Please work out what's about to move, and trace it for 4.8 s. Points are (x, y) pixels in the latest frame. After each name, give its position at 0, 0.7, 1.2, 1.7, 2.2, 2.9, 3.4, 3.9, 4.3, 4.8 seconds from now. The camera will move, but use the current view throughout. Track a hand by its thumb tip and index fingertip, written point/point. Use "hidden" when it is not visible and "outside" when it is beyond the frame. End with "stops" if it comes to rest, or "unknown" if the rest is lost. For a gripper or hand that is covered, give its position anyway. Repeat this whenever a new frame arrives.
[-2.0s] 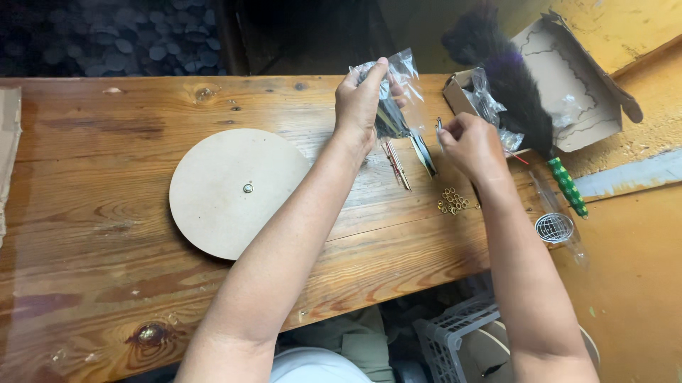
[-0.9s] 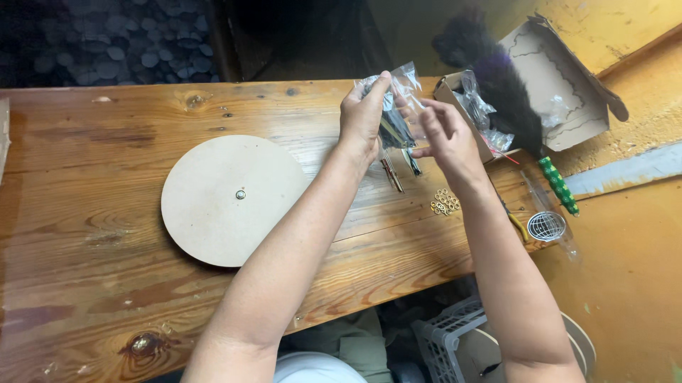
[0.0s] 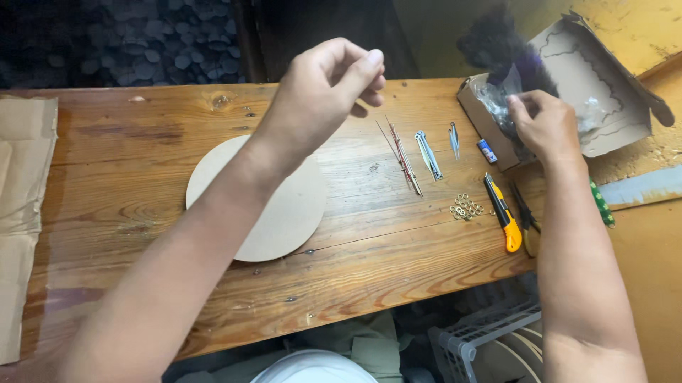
short black clock hand: hidden (462, 134) (456, 136) (458, 130) (422, 113) (266, 178) (268, 178) (272, 177) (274, 185) (272, 188)
left hand: (382, 63)/(380, 84) (197, 176)/(195, 178) (191, 190)/(189, 189) (191, 194)/(190, 194) (194, 175)/(195, 176) (249, 173)/(253, 175) (246, 171)/(250, 184) (235, 170)/(237, 174) (241, 195)/(241, 194) (247, 200)/(243, 198)
right hand: (512, 106)/(514, 108) (472, 131)/(478, 132) (456, 141)/(462, 143) (460, 137)/(466, 139) (422, 117)/(430, 107) (268, 183)/(263, 165) (259, 195)/(255, 171) (264, 187)/(260, 178) (268, 197)/(264, 187) (268, 199)/(263, 191)

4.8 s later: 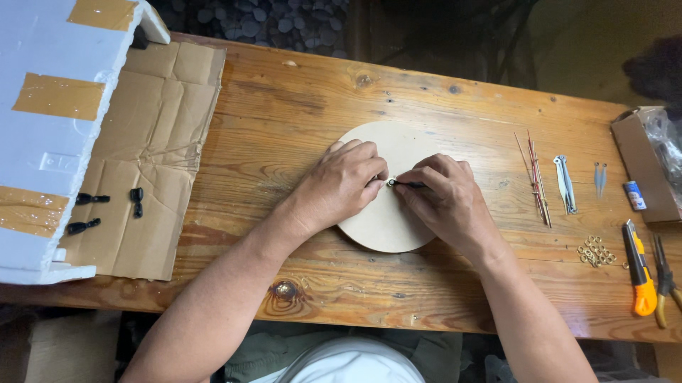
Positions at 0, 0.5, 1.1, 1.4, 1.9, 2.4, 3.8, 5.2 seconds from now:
left hand: (380, 189)/(378, 186) (382, 191)/(380, 193) (377, 190)/(375, 197) (379, 192)/(374, 200) (381, 193)/(376, 200) (382, 193)/(376, 199) (382, 193)/(376, 202) (390, 191)/(367, 140)
right hand: (405, 194)/(402, 185) (405, 197)/(403, 186) (405, 198)/(402, 188) (405, 199)/(402, 188) (404, 194)/(404, 190) (404, 193)/(408, 191) (397, 182)/(401, 180) (397, 182)/(399, 179)

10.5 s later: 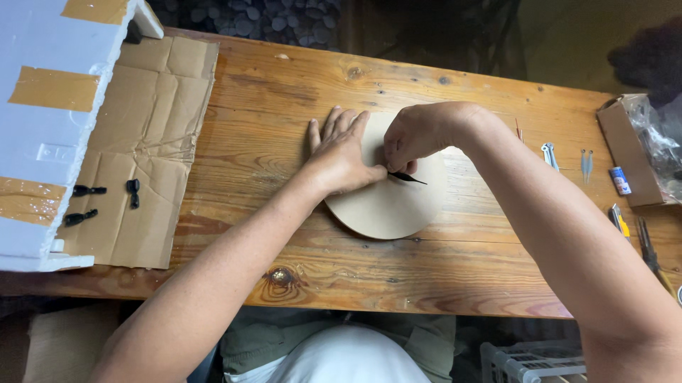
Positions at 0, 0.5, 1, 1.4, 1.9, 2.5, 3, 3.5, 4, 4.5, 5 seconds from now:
short black clock hand: (404, 177) (404, 179) (403, 180) (402, 179) (403, 179) (403, 179) (401, 180) (401, 180) (403, 171) (403, 171) (411, 158)
left hand: (384, 179)/(366, 121) (386, 179)/(366, 120) (386, 177)/(367, 120) (385, 178)/(366, 120) (386, 181)/(366, 120) (384, 181)/(365, 119) (383, 181)/(365, 119) (376, 174)/(364, 121) (373, 191)/(385, 168) (392, 236)/(383, 172) (373, 226)/(355, 134)
right hand: (389, 176)/(394, 174) (396, 175)/(395, 174) (396, 174)/(394, 172) (392, 174)/(391, 172) (391, 173)/(391, 172) (393, 173)/(392, 174) (395, 173)/(394, 174) (401, 164)/(393, 168) (406, 197)/(413, 164) (410, 197)/(418, 162) (459, 176)/(450, 147)

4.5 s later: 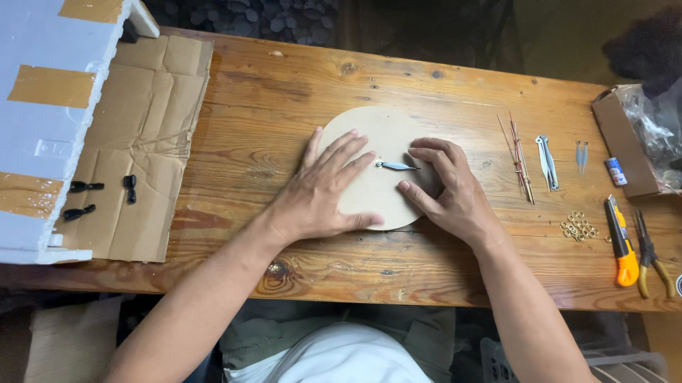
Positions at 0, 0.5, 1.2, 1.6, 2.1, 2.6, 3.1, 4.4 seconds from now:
short black clock hand: (396, 166) (402, 151) (403, 150) (408, 162) (406, 169) stops
left hand: (384, 229)/(375, 166) (364, 219)/(345, 129) (370, 215)/(347, 143) (383, 246)/(362, 174) (365, 195)/(353, 146) (385, 173)/(357, 110) stops
right hand: (401, 191)/(410, 157) (449, 169)/(440, 140) (462, 161)/(440, 142) (443, 184)/(444, 137) (435, 192)/(431, 146) (434, 194)/(430, 145) (434, 193)/(420, 157) (417, 188)/(401, 173)

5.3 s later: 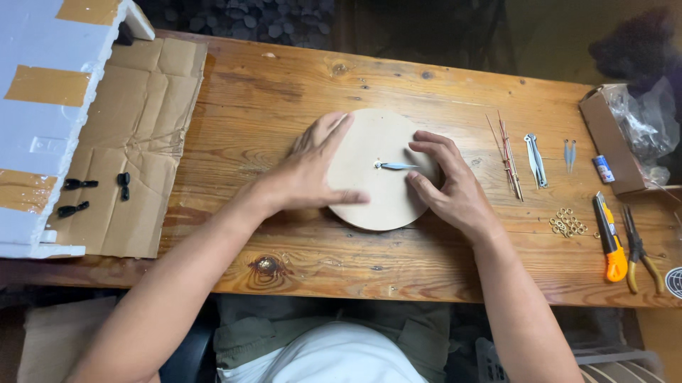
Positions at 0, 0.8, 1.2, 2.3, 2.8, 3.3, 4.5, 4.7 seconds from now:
short black clock hand: (396, 166) (391, 149) (391, 147) (391, 148) (390, 150) (393, 163) (393, 175) (392, 176)
left hand: (371, 206)/(352, 122) (340, 207)/(330, 132) (341, 205)/(331, 135) (340, 204)/(330, 134) (342, 206)/(331, 137) (345, 236)/(336, 159) (377, 186)/(374, 178) (376, 185)/(373, 181)
right hand: (412, 183)/(409, 151) (451, 155)/(420, 142) (452, 155)/(413, 148) (404, 196)/(407, 152) (403, 189)/(396, 157) (416, 198)/(405, 157) (406, 189)/(404, 177) (398, 189)/(391, 179)

